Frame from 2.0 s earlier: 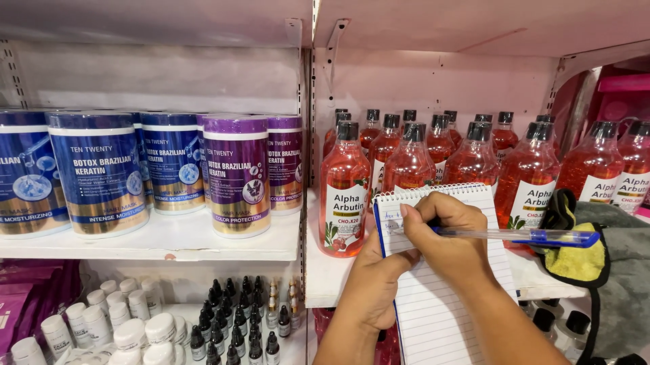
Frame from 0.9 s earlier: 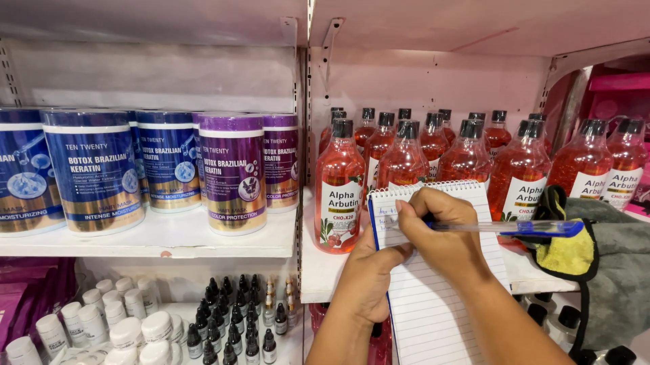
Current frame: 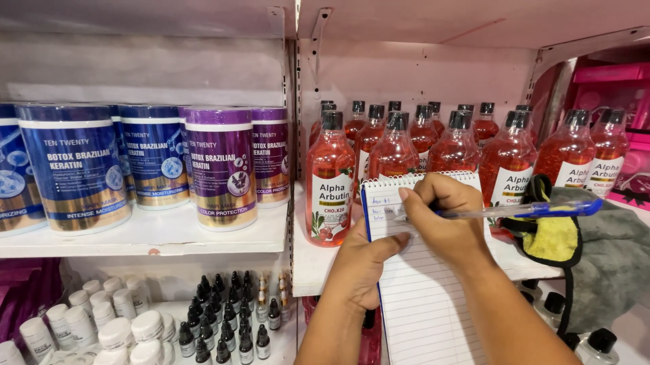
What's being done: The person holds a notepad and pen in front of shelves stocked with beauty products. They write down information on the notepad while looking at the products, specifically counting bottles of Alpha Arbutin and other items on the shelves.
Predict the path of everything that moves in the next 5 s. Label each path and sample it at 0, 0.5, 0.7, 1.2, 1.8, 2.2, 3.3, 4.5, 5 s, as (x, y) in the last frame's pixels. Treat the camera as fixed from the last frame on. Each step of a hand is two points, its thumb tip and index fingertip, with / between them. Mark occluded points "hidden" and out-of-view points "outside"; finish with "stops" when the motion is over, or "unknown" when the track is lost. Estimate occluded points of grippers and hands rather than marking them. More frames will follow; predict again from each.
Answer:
right hand: (403, 193)/(424, 214) (402, 190)/(420, 210) (398, 196)/(413, 213) (397, 196)/(411, 213) (403, 195)/(419, 212) (400, 195)/(415, 212) (404, 194)/(420, 211) stops

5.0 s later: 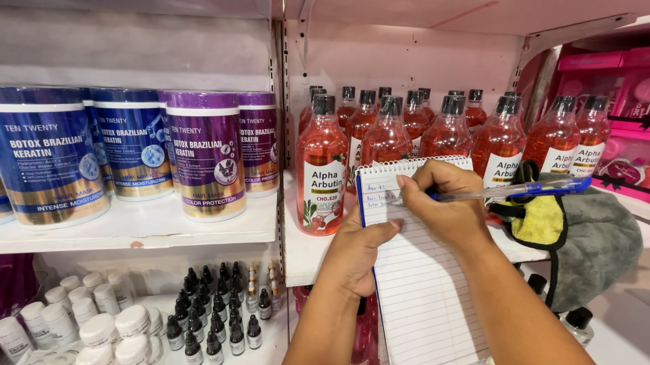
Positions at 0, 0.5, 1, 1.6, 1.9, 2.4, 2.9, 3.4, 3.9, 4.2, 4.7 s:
right hand: (400, 181)/(417, 198) (402, 178)/(417, 195) (404, 178)/(418, 195) (403, 179)/(420, 196) (404, 177)/(423, 194) (403, 178)/(419, 196) (408, 179)/(425, 196) (407, 180)/(422, 197) (408, 178)/(425, 195) (408, 179)/(422, 195) (414, 177)/(429, 195)

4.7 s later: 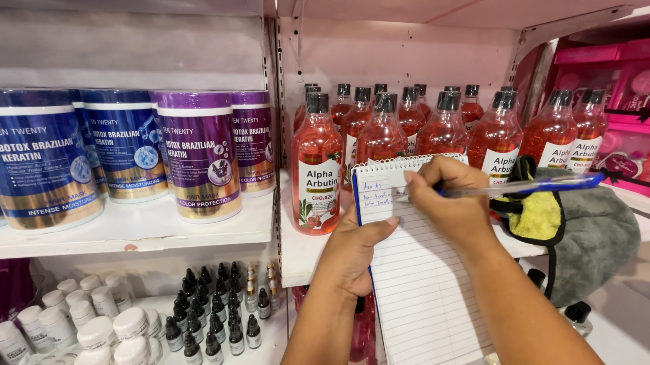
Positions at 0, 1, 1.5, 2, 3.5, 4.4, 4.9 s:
white spiral notepad: (422, 257) (429, 241) (419, 243) (409, 242) (409, 238) (413, 236) (416, 237)
blue and clear ballpoint pen: (496, 190) (565, 193) (509, 202) (489, 177) (487, 184) (536, 169) (557, 215)
left hand: (394, 223)/(394, 190) (398, 207)/(405, 184) (388, 201)/(394, 187) (384, 203)/(389, 192) (383, 204)/(389, 190) stops
right hand: (410, 177)/(425, 194) (471, 171)/(488, 151) (457, 151)/(443, 144) (389, 165)/(408, 179) (391, 170)/(405, 187) (471, 136)/(478, 162) (514, 144)/(506, 161)

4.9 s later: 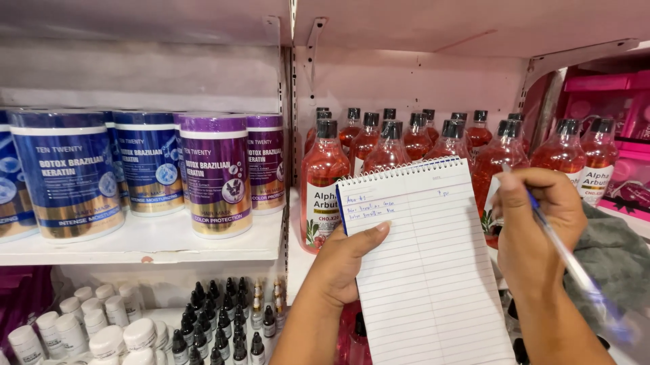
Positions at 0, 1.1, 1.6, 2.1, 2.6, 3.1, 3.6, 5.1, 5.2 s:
white spiral notepad: (421, 264) (402, 268) (401, 264) (401, 263) (401, 265) (404, 271) stops
blue and clear ballpoint pen: (562, 248) (512, 237) (516, 207) (512, 210) (515, 212) (528, 200) (521, 208) (527, 210) (527, 213)
left hand: (387, 227)/(397, 212) (378, 235)/(381, 218) (376, 233)/(378, 214) (376, 233)/(378, 212) (377, 234)/(381, 216) stops
right hand: (517, 177)/(511, 192) (444, 187)/(447, 172) (430, 174)/(435, 191) (427, 176)/(435, 192) (431, 177)/(440, 195) (435, 184)/(449, 203) (431, 183)/(444, 204) (438, 183)/(454, 208) (440, 181)/(455, 208)

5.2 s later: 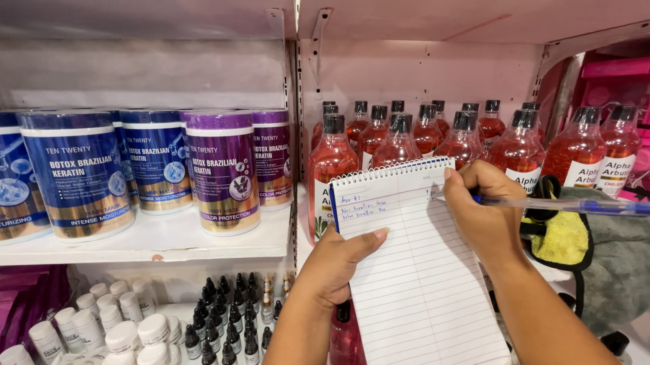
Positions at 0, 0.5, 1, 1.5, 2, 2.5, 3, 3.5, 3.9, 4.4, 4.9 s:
white spiral notepad: (411, 266) (411, 265) (414, 266) (416, 268) (418, 266) (403, 244) (421, 241) (485, 227) (541, 216) (548, 212) (539, 209)
blue and clear ballpoint pen: (540, 204) (541, 207) (560, 210) (507, 194) (510, 204) (404, 96) (373, 122) (570, 60) outside (636, 152) (611, 167)
left hand: (384, 232)/(389, 212) (385, 232)/(388, 214) (387, 231)/(391, 212) (393, 236)/(393, 220) (397, 237)/(394, 221) (378, 232)/(375, 215) (390, 225)/(388, 207) (449, 194)/(455, 189) (506, 184)/(510, 161) (512, 183)/(513, 171) (511, 187)/(513, 173)
right hand: (448, 172)/(464, 200) (449, 176)/(462, 202) (476, 177)/(485, 203) (434, 212)/(454, 231) (441, 217)/(459, 238) (399, 132)/(421, 161) (393, 137)/(388, 124) (526, 78)/(532, 130) (556, 125)/(541, 122) (513, 142)/(532, 158) (500, 154)/(517, 168)

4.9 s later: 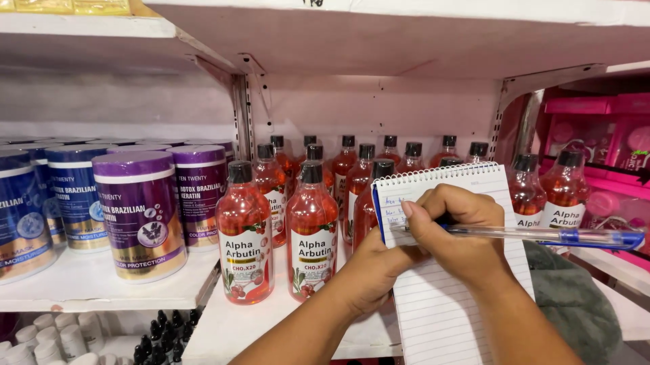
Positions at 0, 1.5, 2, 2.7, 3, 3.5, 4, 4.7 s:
blue and clear ballpoint pen: (518, 233) (510, 232) (517, 235) (520, 232) (523, 234) (538, 242) (527, 234) (526, 231)
left hand: (427, 244)/(435, 226) (425, 261)/(433, 238) (429, 263)/(437, 237) (431, 251)/(436, 232) stops
right hand: (409, 208)/(425, 226) (408, 209)/(423, 227) (410, 213)/(423, 231) (411, 212)/(428, 232) (414, 211)/(430, 230) (423, 222)/(443, 231) (425, 212)/(440, 227) (418, 216)/(433, 229)

